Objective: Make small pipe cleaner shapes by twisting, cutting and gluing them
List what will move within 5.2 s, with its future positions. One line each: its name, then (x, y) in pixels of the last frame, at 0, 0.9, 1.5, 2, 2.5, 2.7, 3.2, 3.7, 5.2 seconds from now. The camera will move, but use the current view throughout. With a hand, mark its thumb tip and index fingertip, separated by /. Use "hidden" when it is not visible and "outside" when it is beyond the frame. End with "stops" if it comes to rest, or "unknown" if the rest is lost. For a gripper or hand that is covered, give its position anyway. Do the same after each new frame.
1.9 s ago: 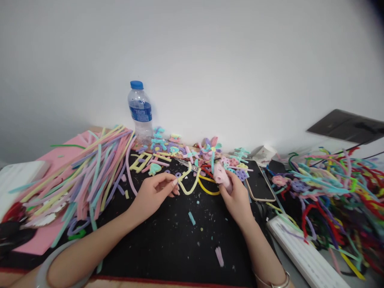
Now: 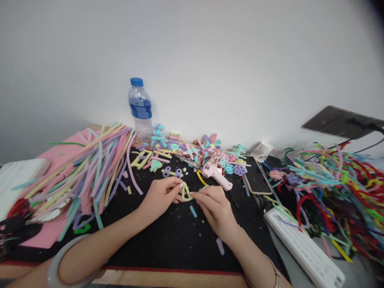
pale yellow pipe cleaner: (185, 194) (184, 194) (185, 195) (186, 195) (187, 195) (188, 195) (191, 193) (188, 182) (192, 193)
left hand: (185, 185)/(186, 187) (184, 187)/(187, 189) (185, 187)/(187, 190) (185, 187)/(187, 190) (185, 189)/(188, 188) (187, 191)/(189, 186) (189, 190)/(188, 185) (183, 180)/(180, 178) (187, 188)/(186, 184)
right hand: (200, 200)/(190, 196) (193, 204)/(184, 203) (191, 204)/(185, 202) (192, 203)/(183, 200) (193, 203)/(185, 202) (195, 201)/(187, 199) (198, 199)/(191, 198) (227, 185)/(223, 185) (203, 193)/(209, 192)

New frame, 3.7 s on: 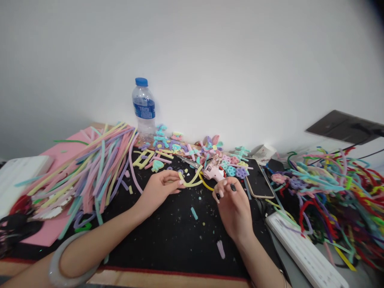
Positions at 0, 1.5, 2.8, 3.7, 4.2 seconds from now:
pale yellow pipe cleaner: (190, 183) (193, 194) (193, 192) stops
left hand: (184, 181)/(182, 179) (189, 189)/(188, 185) (191, 191)/(191, 184) (190, 191)/(192, 187) (188, 191)/(194, 188)
right hand: (230, 188)/(225, 187) (205, 195)/(211, 194) (202, 198)/(200, 196) (205, 193)/(201, 197) (206, 193)/(203, 196)

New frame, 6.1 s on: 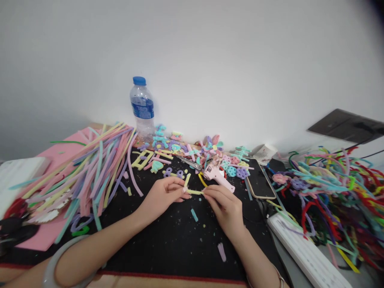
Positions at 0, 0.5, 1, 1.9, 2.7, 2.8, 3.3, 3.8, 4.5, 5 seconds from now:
left hand: (187, 188)/(186, 186) (188, 188)/(187, 188) (188, 190)/(188, 190) (189, 192)/(190, 192) (188, 191)/(189, 191) (188, 191)/(190, 190) (191, 197)/(187, 192) stops
right hand: (208, 194)/(203, 194) (209, 193)/(203, 192) (207, 193)/(205, 194) (206, 197)/(204, 192) (204, 196)/(201, 198) (204, 195)/(202, 198) (203, 197)/(199, 200) (201, 199)/(199, 201) (198, 200)/(196, 201) (199, 198)/(198, 203)

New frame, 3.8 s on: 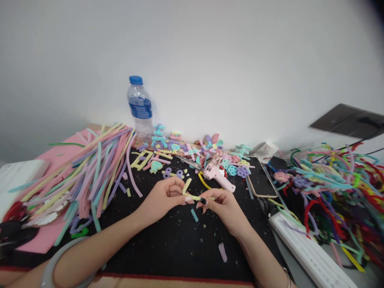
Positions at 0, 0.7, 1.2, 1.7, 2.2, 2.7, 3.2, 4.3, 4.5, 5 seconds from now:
left hand: (191, 198)/(184, 194) (190, 199)/(185, 192) (190, 199)/(185, 190) (190, 198)/(185, 189) (186, 188)/(185, 194) (187, 190)/(187, 188) (186, 189)/(185, 193) (187, 189)/(185, 198) (185, 186)/(183, 197) (193, 199)/(192, 195)

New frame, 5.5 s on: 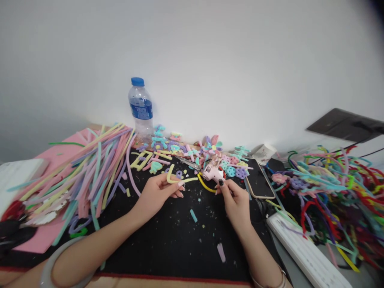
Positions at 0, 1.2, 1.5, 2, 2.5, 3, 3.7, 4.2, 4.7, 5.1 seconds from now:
pale yellow pipe cleaner: (176, 181) (169, 174) (165, 170) (162, 169) (162, 168) (165, 174) (174, 183) (183, 188) stops
scissors with yellow and red handles: (202, 174) (202, 173) (202, 179) (206, 188) (203, 191) (198, 197) (210, 174) (215, 176) stops
left hand: (183, 182)/(181, 186) (178, 174)/(177, 176) (173, 170)/(174, 172) (171, 167)/(170, 168) (171, 168)/(168, 168) (178, 174)/(174, 177) (187, 186)/(184, 191) (194, 196)/(190, 201) (192, 191)/(189, 200) (193, 193)/(187, 203)
right hand: (221, 183)/(217, 191) (215, 181)/(211, 170) (210, 187)/(213, 187) (203, 193)/(210, 191) (203, 198)/(207, 196) (198, 203)/(204, 204) (214, 180)/(215, 172) (197, 197)/(196, 207) (196, 199)/(193, 205) (192, 200)/(192, 208)

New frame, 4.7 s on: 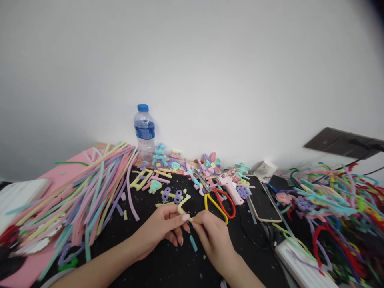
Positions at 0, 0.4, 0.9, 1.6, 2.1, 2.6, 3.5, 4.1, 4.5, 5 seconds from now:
pale yellow pipe cleaner: (181, 208) (181, 208) (182, 208) (184, 210) (187, 216) (184, 208) (188, 210) (188, 209) (188, 213) (183, 205)
left hand: (191, 214)/(188, 224) (193, 217)/(186, 228) (192, 216)/(184, 229) (191, 221)/(184, 230) (195, 226)/(184, 237) (193, 216)/(187, 230) (194, 218)/(182, 233) (188, 211)/(184, 230) (189, 209)/(185, 217) (189, 210)/(182, 217)
right hand: (195, 223)/(193, 230) (191, 225)/(192, 235) (192, 226)/(189, 235) (189, 233)/(189, 235) (190, 234)/(191, 246) (191, 221)/(195, 231) (184, 220)/(189, 233) (191, 216)/(192, 232) (192, 221)/(193, 235) (197, 213)/(197, 225)

